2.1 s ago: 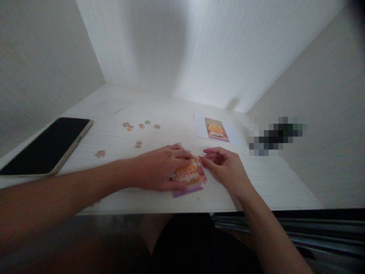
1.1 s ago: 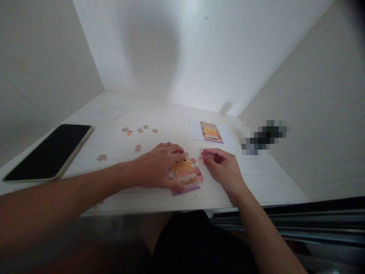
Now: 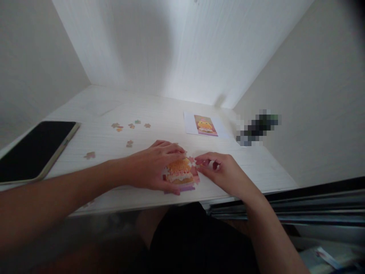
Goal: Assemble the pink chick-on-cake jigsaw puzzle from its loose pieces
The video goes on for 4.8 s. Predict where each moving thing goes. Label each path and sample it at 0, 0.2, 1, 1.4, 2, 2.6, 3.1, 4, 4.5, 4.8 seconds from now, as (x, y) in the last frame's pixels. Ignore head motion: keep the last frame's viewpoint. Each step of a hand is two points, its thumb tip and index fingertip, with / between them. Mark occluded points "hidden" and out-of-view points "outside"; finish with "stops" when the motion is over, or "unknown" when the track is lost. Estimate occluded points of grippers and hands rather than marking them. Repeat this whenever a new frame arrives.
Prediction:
pink-orange puzzle piece: (196, 164) (194, 165) (199, 163) (202, 161) (201, 159) (201, 159) (204, 154) (193, 156) (190, 157) (189, 159)
orange-yellow puzzle piece: (119, 129) (119, 129) (119, 129) (119, 129) (119, 129) (119, 129) (117, 129) (169, 163) (169, 167) (159, 164)
left hand: (180, 196)/(187, 160) (178, 196)/(186, 163) (174, 194)/(189, 164) (177, 196)/(188, 163) (173, 193)/(191, 157) (130, 101)/(134, 104) (110, 128)/(118, 127) (166, 162)/(167, 161) (171, 171)/(168, 170) (158, 164)/(157, 165)
right hand: (201, 167)/(194, 163) (199, 171)/(192, 165) (200, 167)/(197, 162) (203, 165)/(199, 158) (204, 161)/(199, 158) (204, 159)/(201, 158) (204, 155)/(204, 153) (195, 158)/(189, 154) (192, 159)/(190, 162) (191, 161)/(190, 163)

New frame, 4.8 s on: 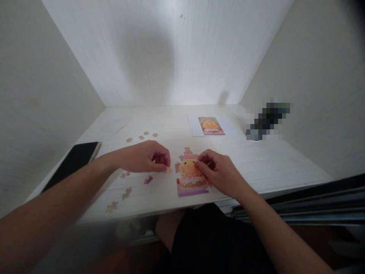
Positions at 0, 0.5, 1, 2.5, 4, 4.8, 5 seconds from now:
orange-yellow puzzle piece: (169, 170) (162, 182) stops
left hand: (167, 170)/(166, 170) (145, 147)/(147, 148) (136, 140)/(142, 139) (183, 175)/(182, 165) (175, 173)/(176, 170) (176, 171)/(180, 170) (176, 171)/(179, 171)
right hand: (198, 163)/(198, 165) (198, 159)/(199, 160) (202, 157)/(202, 157) (183, 167)/(185, 163) (197, 155)/(196, 153) (187, 175)/(179, 172) (187, 174)/(181, 172)

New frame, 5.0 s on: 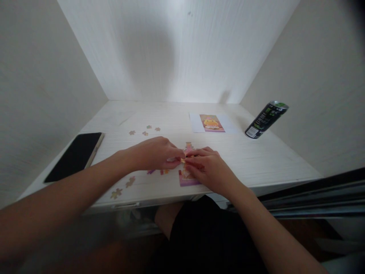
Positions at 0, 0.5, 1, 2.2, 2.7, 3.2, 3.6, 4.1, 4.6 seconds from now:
left hand: (177, 162)/(181, 163) (177, 163)/(181, 163) (178, 164)/(178, 167) (174, 165)/(174, 163) (175, 174)/(179, 174) (177, 174)/(184, 174) (176, 176)/(188, 170) (179, 171)/(187, 166) (176, 171)/(187, 166)
right hand: (188, 166)/(182, 164) (184, 165)/(180, 164) (186, 167)/(183, 166) (192, 162)/(188, 158) (186, 185)/(184, 181) (190, 184)/(182, 182) (190, 183)/(183, 183) (194, 182)/(182, 183) (194, 181)/(182, 183)

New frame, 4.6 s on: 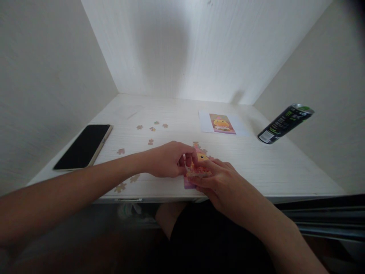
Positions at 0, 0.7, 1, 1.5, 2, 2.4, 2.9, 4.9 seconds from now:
left hand: (182, 171)/(194, 167) (189, 179)/(193, 173) (186, 173)/(194, 172) (168, 149)/(176, 148) (186, 152)/(191, 152) (186, 164)/(190, 165) (191, 165)/(195, 162) unknown
right hand: (201, 183)/(188, 184) (200, 184)/(185, 187) (201, 184)/(185, 185) (215, 164)/(211, 155) (210, 165)/(206, 161) (196, 163)/(195, 160) (194, 160)/(199, 159) (202, 171)/(196, 170)

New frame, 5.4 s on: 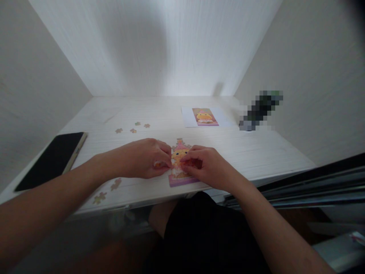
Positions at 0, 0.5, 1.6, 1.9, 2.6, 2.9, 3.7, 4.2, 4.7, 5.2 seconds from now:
tan-pink puzzle piece: (172, 164) (173, 164) (172, 164) (172, 163) (167, 155) (165, 154) (170, 165) stops
left hand: (166, 167)/(172, 173) (164, 167)/(171, 173) (166, 167)/(168, 171) (166, 167)/(169, 171) (160, 156)/(163, 156) (158, 155)/(161, 156) (164, 168)/(168, 171) (167, 170)/(171, 175) stops

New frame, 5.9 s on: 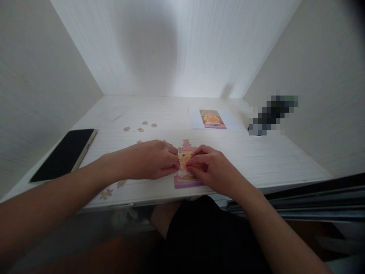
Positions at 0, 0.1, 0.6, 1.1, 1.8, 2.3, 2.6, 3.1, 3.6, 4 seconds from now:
tan-pink puzzle piece: (178, 166) (172, 159) hidden hidden hidden hidden hidden hidden hidden hidden
left hand: (174, 167)/(174, 171) (168, 163)/(168, 165) (158, 169)/(165, 166) (162, 161)/(168, 164) (175, 159)/(181, 161) (179, 169)/(179, 166) (178, 169)/(180, 168) (176, 166)/(178, 169) (174, 164)/(176, 167) (157, 169)/(160, 166)

